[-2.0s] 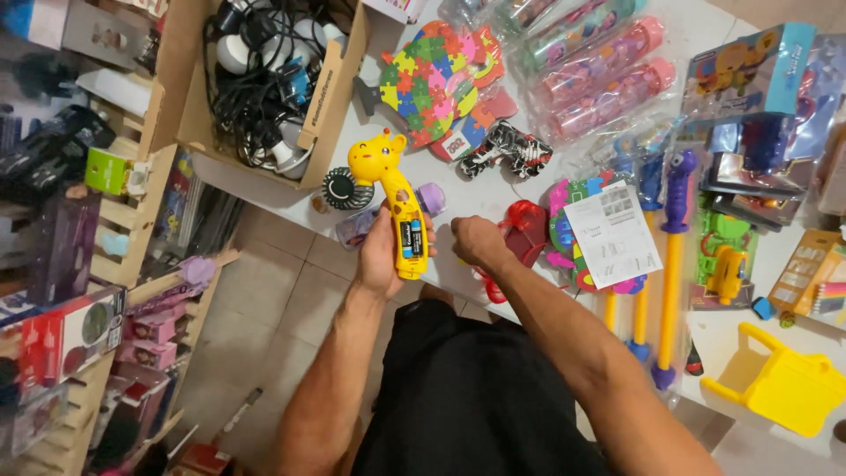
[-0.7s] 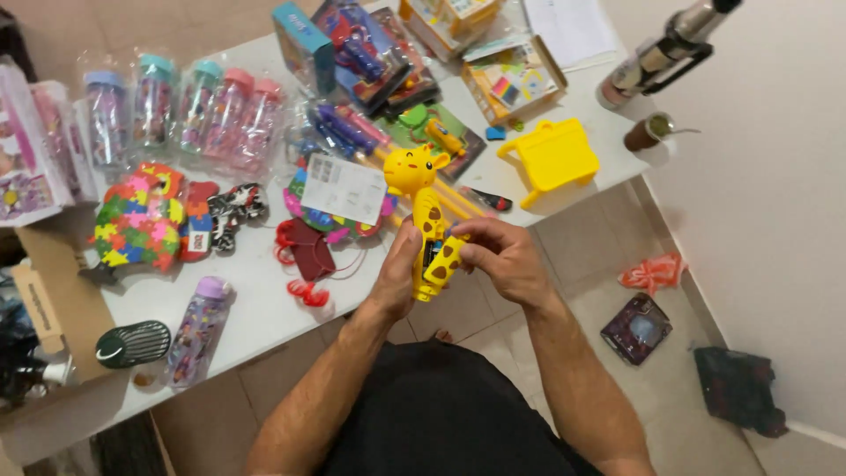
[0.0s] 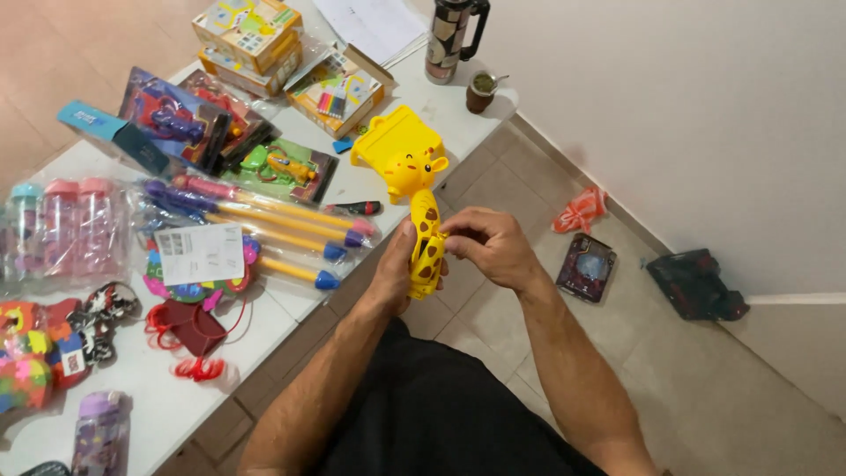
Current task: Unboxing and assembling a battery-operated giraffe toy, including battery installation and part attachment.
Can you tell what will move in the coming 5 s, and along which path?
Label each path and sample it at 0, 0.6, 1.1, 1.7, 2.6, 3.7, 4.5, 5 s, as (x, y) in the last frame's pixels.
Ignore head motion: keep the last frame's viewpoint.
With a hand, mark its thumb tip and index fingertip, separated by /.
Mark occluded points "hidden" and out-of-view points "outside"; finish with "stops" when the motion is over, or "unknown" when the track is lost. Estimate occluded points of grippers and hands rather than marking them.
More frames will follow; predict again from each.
yellow giraffe toy: (423, 219) (417, 94) (382, 51) (357, 64) (350, 80) (370, 78) (377, 77) (386, 74)
yellow spotted battery cover: (430, 260) (427, 130) (413, 63) (391, 69) (381, 90) hidden (404, 94) hidden
left hand: (409, 221)/(438, 215) (413, 96)/(435, 103) (393, 54)/(382, 57) (363, 78)/(357, 71) (358, 96)/(357, 79) (396, 97)/(386, 70) (389, 82)/(399, 69) (413, 93)/(373, 62)
right hand: (439, 242)/(435, 229) (426, 113)/(426, 101) (403, 60)/(402, 36) (384, 69)/(368, 44) (385, 102)/(371, 73) (397, 109)/(379, 91) (400, 99)/(387, 103) (408, 77)/(382, 86)

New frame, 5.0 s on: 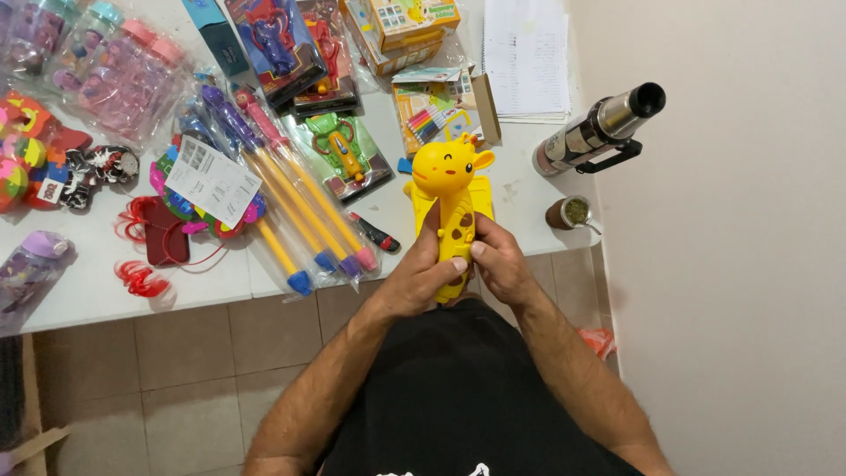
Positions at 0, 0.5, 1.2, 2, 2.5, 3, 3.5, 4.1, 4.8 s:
yellow giraffe toy: (455, 216) (446, 203) (434, 191) (443, 199) (449, 212) (410, 189) (473, 214) (469, 156) (465, 188)
left hand: (463, 259)/(454, 190) (458, 243)/(440, 183) (426, 222)/(423, 172) (449, 241)/(438, 179) (454, 251)/(459, 192) (424, 234)/(412, 179) (458, 261)/(444, 199) (448, 275)/(450, 244) (443, 276)/(449, 244)
right hand: (471, 240)/(445, 217) (463, 232)/(464, 196) (455, 239)/(466, 219) (448, 244)/(456, 221) (455, 254)/(471, 198) (543, 191)/(538, 174) (461, 220)/(468, 201) (457, 162)/(472, 147) (448, 193)/(465, 175)

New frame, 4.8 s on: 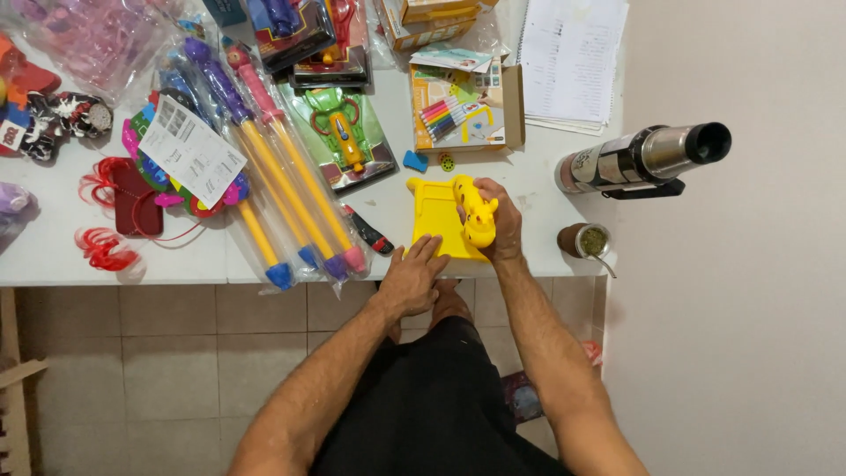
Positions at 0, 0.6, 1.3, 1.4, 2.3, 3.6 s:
yellow plastic toy table base: (448, 219) (453, 213) (472, 205) (471, 205) (458, 214) (458, 214)
left hand: (434, 294)/(447, 259) (429, 271)/(445, 237) (439, 247)/(449, 234) (441, 246)/(448, 235) (418, 259)/(411, 225) (397, 252)/(389, 236)
right hand: (453, 209)/(476, 192) (451, 207)/(466, 174) (457, 199)/(472, 169) (459, 193)/(474, 167) (502, 257)/(528, 223) (443, 153)/(464, 158)

